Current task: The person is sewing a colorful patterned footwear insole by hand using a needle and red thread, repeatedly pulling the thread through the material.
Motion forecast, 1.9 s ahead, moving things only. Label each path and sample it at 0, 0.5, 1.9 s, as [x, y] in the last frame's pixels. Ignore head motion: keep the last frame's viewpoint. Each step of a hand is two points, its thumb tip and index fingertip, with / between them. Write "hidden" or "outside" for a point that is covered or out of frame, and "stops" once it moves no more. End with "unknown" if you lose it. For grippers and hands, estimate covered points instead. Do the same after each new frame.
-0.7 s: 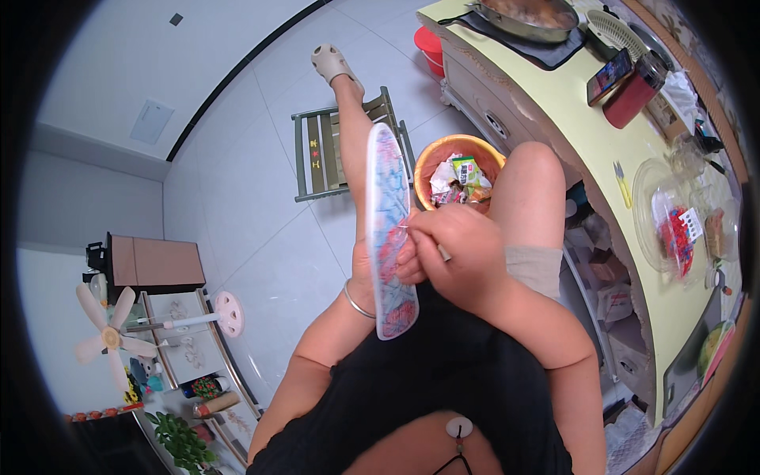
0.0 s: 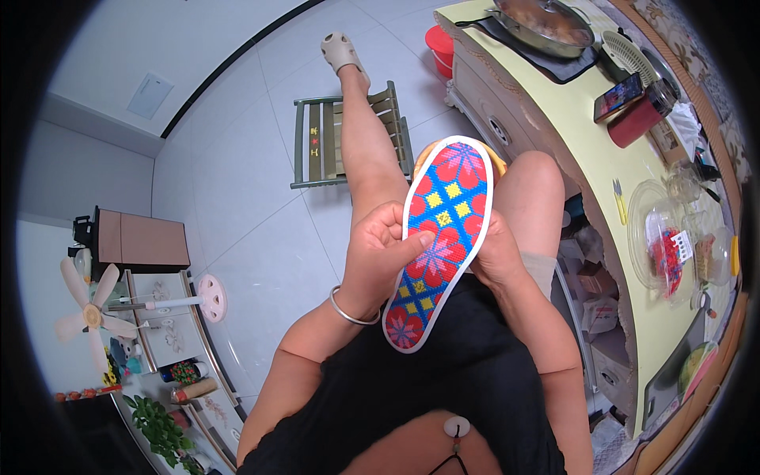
colorful embroidered insole: [441, 243] [396, 229] hidden
sewing needle with red thread: [417, 223] [420, 224] [431, 232]
left hand: [430, 232]/[424, 222] [404, 221]/[406, 249] unknown
right hand: [449, 230]/[441, 207] [430, 226]/[438, 224] [438, 233]/[448, 238]

